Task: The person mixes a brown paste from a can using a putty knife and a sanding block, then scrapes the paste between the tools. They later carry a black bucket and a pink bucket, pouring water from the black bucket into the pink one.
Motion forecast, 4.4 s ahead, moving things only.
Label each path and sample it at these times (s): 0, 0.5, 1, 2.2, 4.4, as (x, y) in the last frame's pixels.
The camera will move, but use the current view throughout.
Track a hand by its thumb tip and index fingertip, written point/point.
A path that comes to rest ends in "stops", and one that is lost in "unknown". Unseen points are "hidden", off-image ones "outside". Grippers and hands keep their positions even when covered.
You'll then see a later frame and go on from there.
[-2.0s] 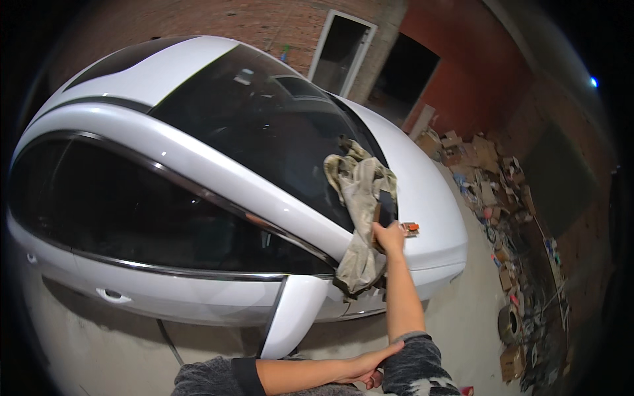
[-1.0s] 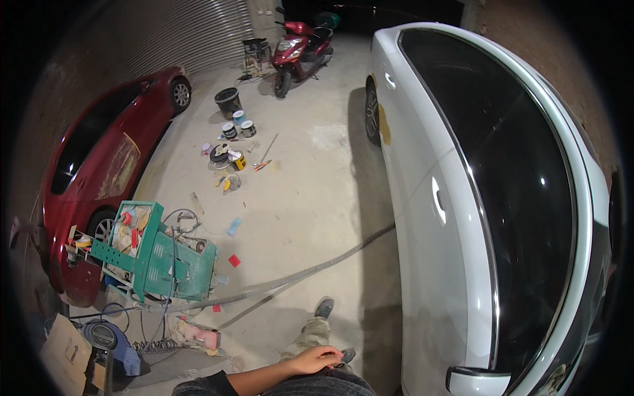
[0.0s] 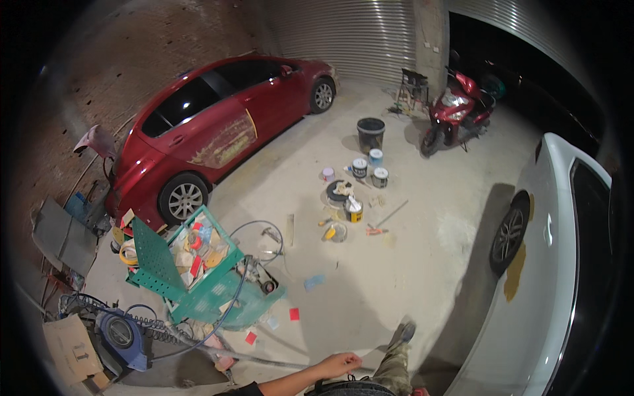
left hand: (358, 363)/(359, 363) (428, 271)/(424, 273) (434, 200)/(430, 202) (378, 112)/(376, 114) (358, 129)/(356, 132)
right hand: outside/(410, 395) (467, 312)/(462, 304) (425, 168)/(408, 153) (406, 88)/(403, 90) (442, 130)/(445, 134)

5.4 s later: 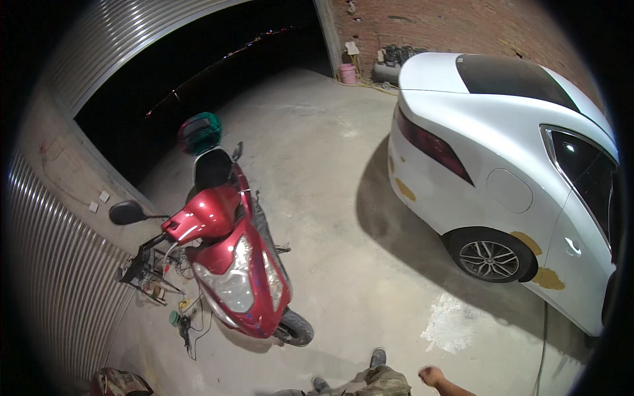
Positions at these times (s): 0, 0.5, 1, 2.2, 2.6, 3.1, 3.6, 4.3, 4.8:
black bucket: (286, 394) (310, 366) (328, 298) (296, 150) (283, 120) (283, 101) (300, 85) (324, 74) (326, 70)
left hand: (262, 392)/(263, 395) (293, 383)/(295, 386) (333, 324)/(335, 326) (298, 165)/(298, 166) (282, 133)/(282, 134) (280, 110)/(279, 112) (296, 92)/(295, 93) (323, 75)/(322, 77) (322, 75)/(322, 77)
right hand: (418, 372)/(421, 375) (507, 124)/(504, 87) (401, 36)/(399, 15) (363, 111)/(360, 113) (351, 103)/(354, 105) (342, 95)/(345, 97) (341, 89)/(342, 91) (320, 82)/(321, 84) (328, 74)/(328, 75)

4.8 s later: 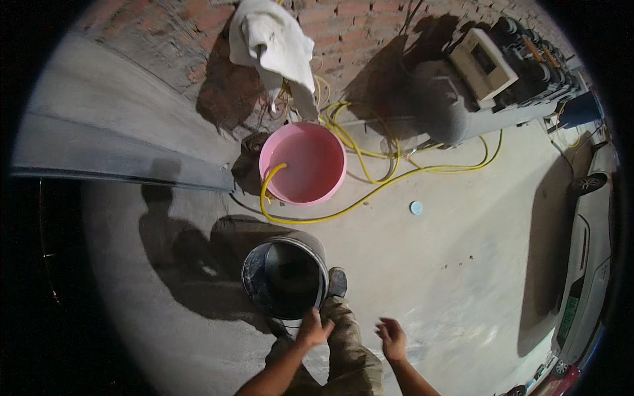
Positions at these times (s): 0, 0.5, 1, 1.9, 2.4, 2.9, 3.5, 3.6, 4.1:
black bucket: (285, 275) (293, 280) (243, 264) (277, 256) (261, 269) (247, 277) (257, 261) (254, 260) (252, 266)
left hand: (329, 323)/(319, 314) (259, 255)/(250, 238) (213, 262)/(220, 259) (235, 235)/(238, 240) (224, 246)/(226, 249) (209, 252)/(212, 262) (214, 235)/(213, 246) (212, 233)/(211, 244) (211, 238)/(213, 250)
right hand: (381, 329)/(379, 323) (324, 298)/(330, 295) (242, 259)/(258, 248) (324, 256)/(324, 254) (304, 280)/(308, 279) (293, 278)/(297, 286) (299, 262)/(302, 271) (298, 262)/(302, 271) (293, 259)/(302, 269)

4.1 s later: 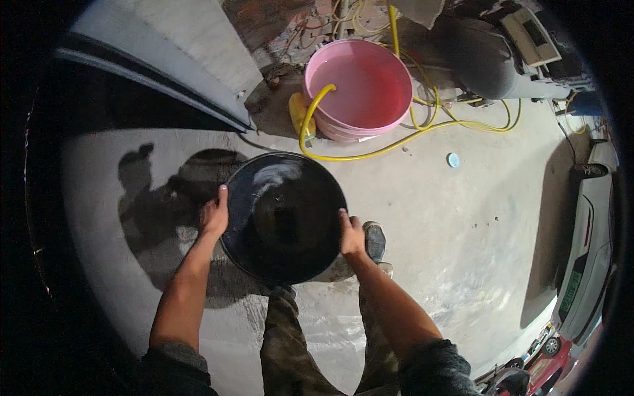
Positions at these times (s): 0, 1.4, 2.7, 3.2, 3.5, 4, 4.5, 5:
black bucket: (283, 219) (272, 212) (226, 227) (226, 228) (227, 227) (217, 225) (213, 233) (208, 238)
left hand: (225, 182)/(223, 202) (214, 204)/(229, 216) (218, 208)/(219, 201) (220, 220)/(223, 211) (222, 226)/(227, 217) (224, 232)/(229, 223) (231, 241)/(234, 230) (230, 244)/(232, 234)
right hand: (343, 206)/(347, 220) (318, 177)/(330, 195) (189, 230)/(194, 223) (195, 240)/(199, 228) (200, 244)/(201, 228) (208, 270)/(201, 257) (212, 271)/(205, 259) (213, 278)/(206, 267)

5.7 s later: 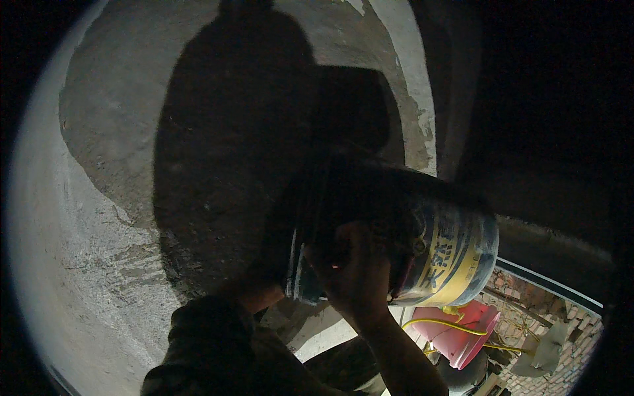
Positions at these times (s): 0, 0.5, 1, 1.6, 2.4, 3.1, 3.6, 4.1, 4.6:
black bucket: (388, 236) (388, 233) (388, 232) (376, 227) (437, 281) (434, 316) (445, 342) stops
yellow sanding disc: hidden hidden hidden hidden hidden (330, 256) (433, 316) hidden hidden
dark sandpaper sheet: hidden hidden hidden hidden hidden hidden (447, 304) (468, 329) (388, 276)
left hand: (330, 246)/(341, 248) (330, 248)/(339, 250) (332, 245)/(338, 246) (336, 227)/(333, 224) (309, 223)/(311, 202) (344, 276)/(335, 240) (451, 310)/(453, 299) (475, 325)/(469, 323) (371, 304)/(370, 295)
right hand: (308, 251)/(336, 242) (300, 262)/(326, 250) (317, 246)/(346, 234) (382, 244)/(396, 220) (436, 329)/(429, 326) (439, 348)/(433, 343) (424, 378)/(422, 372) outside/(388, 395) outside

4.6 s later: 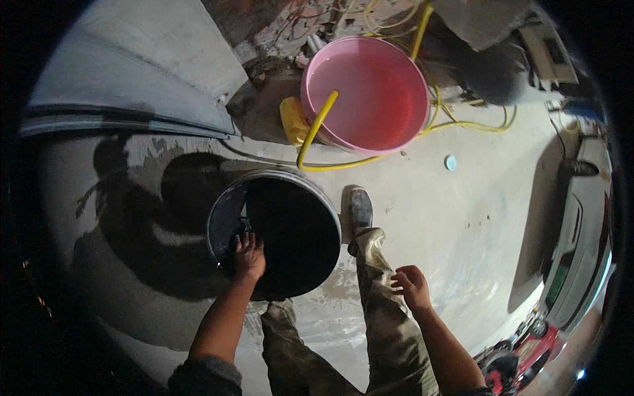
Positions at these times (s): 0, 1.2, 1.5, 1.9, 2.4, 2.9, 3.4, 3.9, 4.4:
yellow hose with nozzle: (311, 133) (311, 133) (311, 133) (311, 133) (311, 133) (311, 133) (426, 102) (392, 116) (474, 102)
dark sandpaper sheet: (245, 226) (345, 259) (416, 251) hidden hidden hidden hidden hidden hidden
left hand: (257, 249)/(256, 243) (305, 250)/(313, 239) (362, 245)/(359, 246) (347, 212)/(347, 224) (331, 251)/(328, 255) (342, 170)/(320, 160) (445, 171)/(429, 162) (403, 174)/(386, 163) (360, 172)/(353, 170)
right hand: (399, 272)/(397, 272) (379, 250)/(376, 246) (437, 236)/(434, 229) (590, 222)/(588, 221) (473, 238)/(471, 236) (360, 127)/(357, 134) (418, 104)/(414, 110) (381, 121)/(377, 126) (472, 122)/(467, 114)

